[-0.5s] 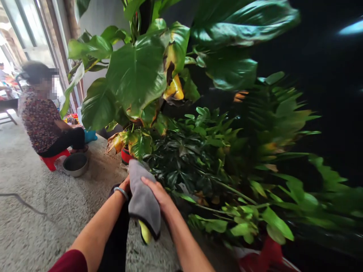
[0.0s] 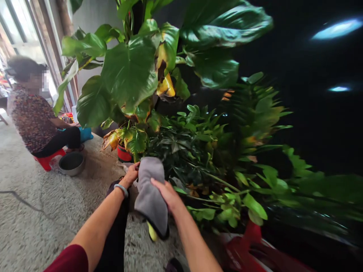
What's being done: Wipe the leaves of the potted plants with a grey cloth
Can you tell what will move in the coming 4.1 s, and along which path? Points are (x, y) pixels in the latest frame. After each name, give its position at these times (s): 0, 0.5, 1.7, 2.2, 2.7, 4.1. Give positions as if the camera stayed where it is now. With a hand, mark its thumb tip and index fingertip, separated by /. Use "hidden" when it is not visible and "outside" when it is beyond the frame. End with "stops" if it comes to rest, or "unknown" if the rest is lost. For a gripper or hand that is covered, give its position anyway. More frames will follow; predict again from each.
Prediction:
grey cloth with yellow underside: (152, 196) (159, 209) (184, 266) (233, 264) (286, 263) (177, 232)
right hand: (151, 176)/(150, 178) (162, 184)/(160, 187) (197, 260)/(189, 254) unknown

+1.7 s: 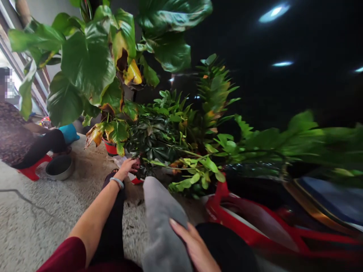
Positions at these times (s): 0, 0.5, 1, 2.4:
grey cloth with yellow underside: (164, 228) (199, 216) (234, 203) (160, 205)
left hand: (138, 161)/(138, 161) (146, 165)/(149, 166) (146, 167)/(149, 168) (137, 166)/(136, 166)

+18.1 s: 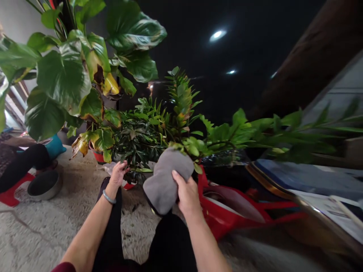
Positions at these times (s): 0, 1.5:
grey cloth with yellow underside: (167, 180) (151, 156)
left hand: (125, 164)/(123, 164) (129, 168)/(129, 169)
right hand: (171, 172)/(171, 170) (145, 159)/(149, 157)

